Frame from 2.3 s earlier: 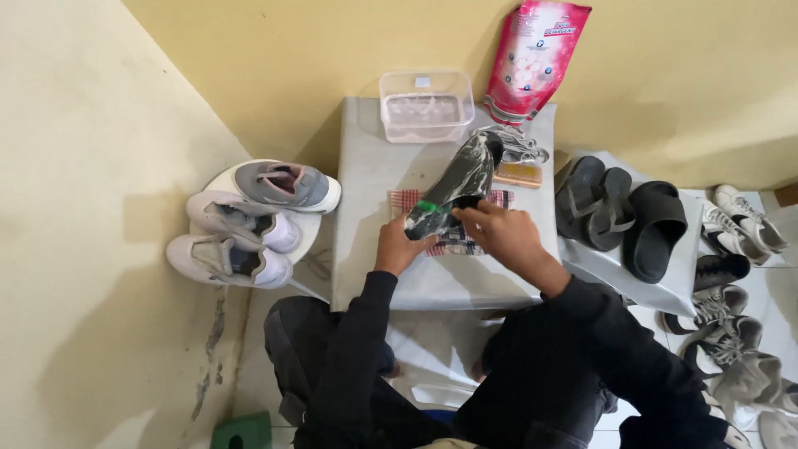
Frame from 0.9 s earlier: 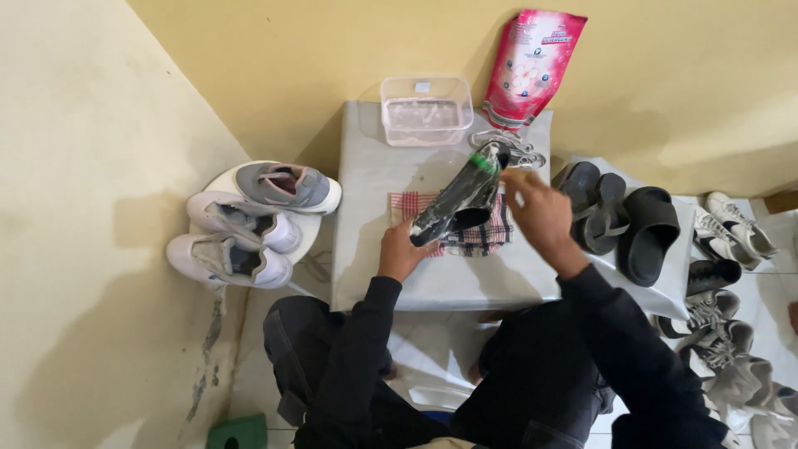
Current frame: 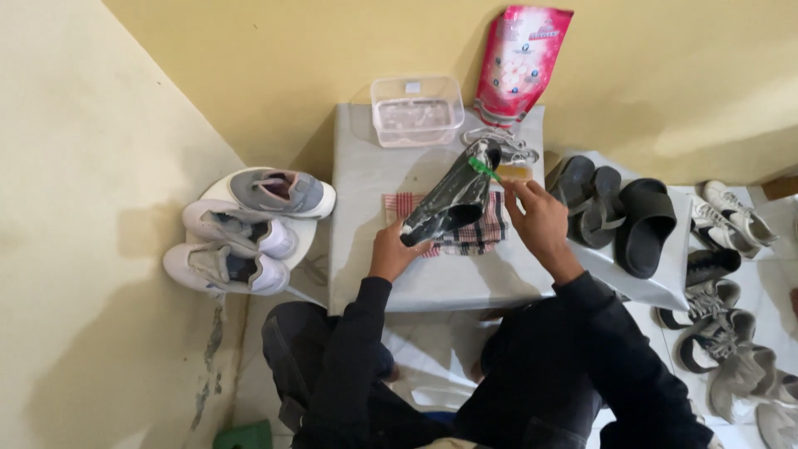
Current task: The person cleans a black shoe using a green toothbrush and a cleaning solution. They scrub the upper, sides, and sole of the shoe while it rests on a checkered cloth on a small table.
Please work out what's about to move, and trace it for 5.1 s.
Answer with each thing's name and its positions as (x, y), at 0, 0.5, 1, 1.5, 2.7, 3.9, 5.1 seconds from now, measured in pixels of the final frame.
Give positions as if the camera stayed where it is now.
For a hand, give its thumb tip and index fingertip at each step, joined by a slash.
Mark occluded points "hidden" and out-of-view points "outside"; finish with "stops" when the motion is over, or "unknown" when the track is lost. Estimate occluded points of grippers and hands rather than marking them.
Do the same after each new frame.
black slide sandal: (453, 195) (451, 195) (447, 191) (445, 201) (440, 208) (439, 205) (441, 212)
green toothbrush: (494, 176) (479, 191) (463, 222) (466, 216) (436, 219) (431, 222) (432, 230)
left hand: (431, 243)/(414, 223) (434, 242)/(411, 218) (437, 232)/(412, 211) (439, 215)/(411, 206) (428, 235)/(405, 213) (386, 204)/(405, 212) (426, 241)/(406, 218)
right hand: (507, 190)/(505, 191) (489, 224)/(480, 214) (471, 246)/(462, 234) (482, 238)/(474, 226) (456, 236)/(447, 230) (448, 236)/(446, 233) (450, 245)/(445, 240)

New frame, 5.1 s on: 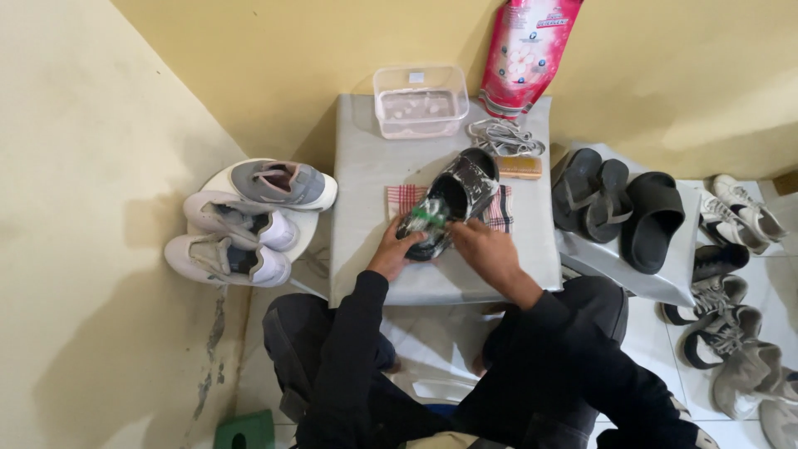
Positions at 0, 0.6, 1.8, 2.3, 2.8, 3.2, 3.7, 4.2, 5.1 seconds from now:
green toothbrush: (439, 221) (451, 230) (453, 248) (467, 239) (470, 240) (462, 239) (455, 234) (441, 133) (456, 81)
left hand: (433, 232)/(412, 208) (413, 207)/(417, 198) (429, 204)/(423, 193) (431, 205)/(428, 191) (429, 205)/(423, 197) (432, 203)/(429, 193) (423, 201)/(422, 199) (404, 200)/(415, 203) (426, 221)/(412, 191)
right hand: (458, 237)/(452, 231) (469, 247)/(464, 241) (467, 264)/(467, 265) (481, 257)/(479, 255) (482, 258)/(480, 258) (474, 255)/(473, 255) (469, 248)/(468, 250) (456, 148)/(460, 138) (479, 90)/(472, 81)

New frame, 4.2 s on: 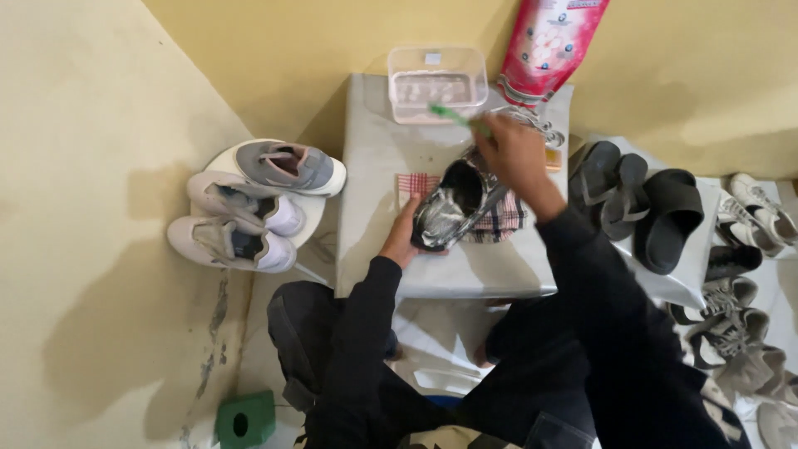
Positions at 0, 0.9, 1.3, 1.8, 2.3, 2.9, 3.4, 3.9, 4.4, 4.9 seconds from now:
black slide sandal: (459, 200) (458, 186) (462, 173) (477, 164) (491, 172) (494, 166) (461, 194) stops
green toothbrush: (459, 118) (476, 63) (524, 109) (545, 136) (568, 101) (606, 158) (563, 164) (518, 216) (542, 210) (531, 222)
left hand: (417, 188)/(427, 191) (440, 211)/(426, 179) (445, 155)/(433, 150) (487, 132)/(472, 92) (493, 149)/(482, 114) (433, 169)/(422, 160) (410, 196)/(403, 197) stops
right hand: (474, 135)/(479, 125) (501, 74)/(494, 64) (541, 128)/(533, 123) (562, 156)/(548, 162) (512, 146)/(544, 142) (557, 141)/(572, 174) (575, 183)/(552, 202) (531, 235)/(530, 240) (551, 233)/(544, 224) (542, 247)/(537, 241)

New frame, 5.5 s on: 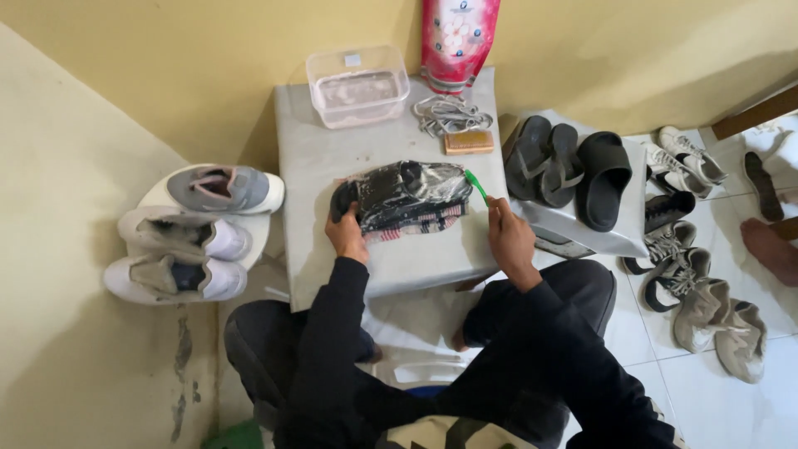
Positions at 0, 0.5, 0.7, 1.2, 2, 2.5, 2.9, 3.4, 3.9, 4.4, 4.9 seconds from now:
black slide sandal: (401, 195) (382, 198) (384, 199) (384, 197) (382, 199) (405, 208) stops
green toothbrush: (481, 190) (464, 207) (468, 194) (437, 198) (406, 195) (438, 195) (425, 210) (433, 202) (432, 227) (447, 197) (431, 216)
left hand: (353, 196)/(340, 198) (335, 196)/(327, 194) (337, 196)/(328, 194) (337, 196)/(327, 194) (335, 192)/(318, 193) (361, 175)/(356, 185) stops
right hand: (491, 210)/(489, 209) (480, 223)/(477, 221) (471, 214)/(469, 212) (449, 223)/(449, 223) (431, 203)/(420, 199) (470, 202)/(451, 195) (451, 226)/(444, 218) (459, 213)/(449, 209) (456, 236)/(450, 236) (473, 211)/(468, 209) (455, 224)/(460, 226)

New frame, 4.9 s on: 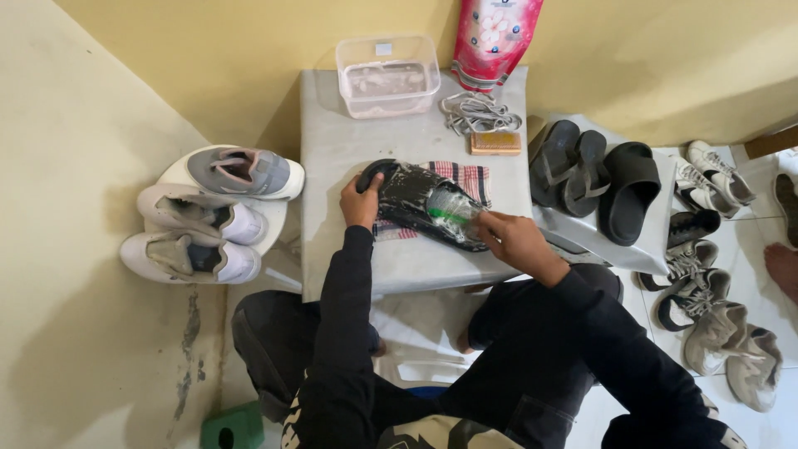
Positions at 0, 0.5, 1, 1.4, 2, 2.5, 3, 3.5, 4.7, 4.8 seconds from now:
green toothbrush: (454, 217) (447, 210) (450, 186) (448, 188) (447, 186) (477, 207) (458, 199) (439, 182) (470, 217) (452, 210)
right hand: (478, 227)/(482, 230) (464, 220)/(467, 216) (468, 196)/(464, 191) (468, 201)/(456, 193) (466, 199)/(457, 194) (495, 224)/(499, 219) (481, 216)/(472, 205) (447, 196)/(442, 192) (489, 231)/(488, 227) (465, 220)/(463, 216)

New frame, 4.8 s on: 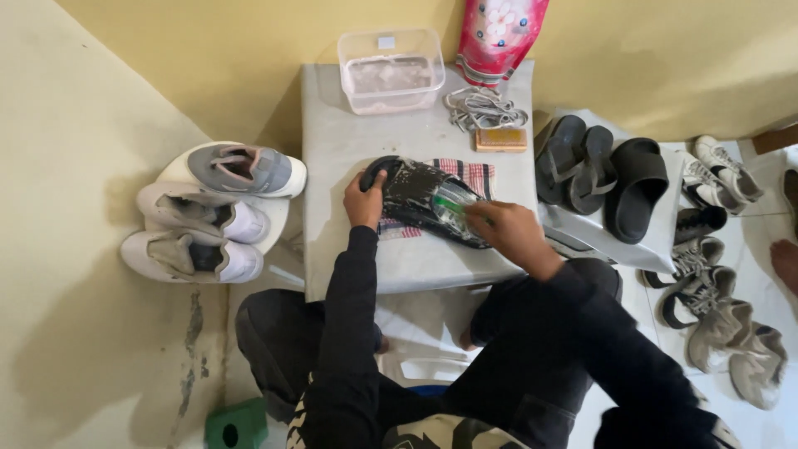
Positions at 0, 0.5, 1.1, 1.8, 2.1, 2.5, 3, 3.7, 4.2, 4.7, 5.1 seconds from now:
green toothbrush: (458, 208) (489, 225) (485, 234) (462, 219) (451, 211) (464, 219) (481, 228) (459, 219) (459, 211) (458, 195) (456, 186)
right hand: (470, 219)/(468, 215) (508, 239)/(506, 233) (502, 243)/(503, 241) (442, 206)/(444, 205) (464, 219)/(459, 218) (452, 218)/(449, 216) (501, 237)/(497, 238) (464, 223)/(466, 228) (465, 212)/(471, 227) (467, 191)/(471, 215) (461, 182)/(477, 203)

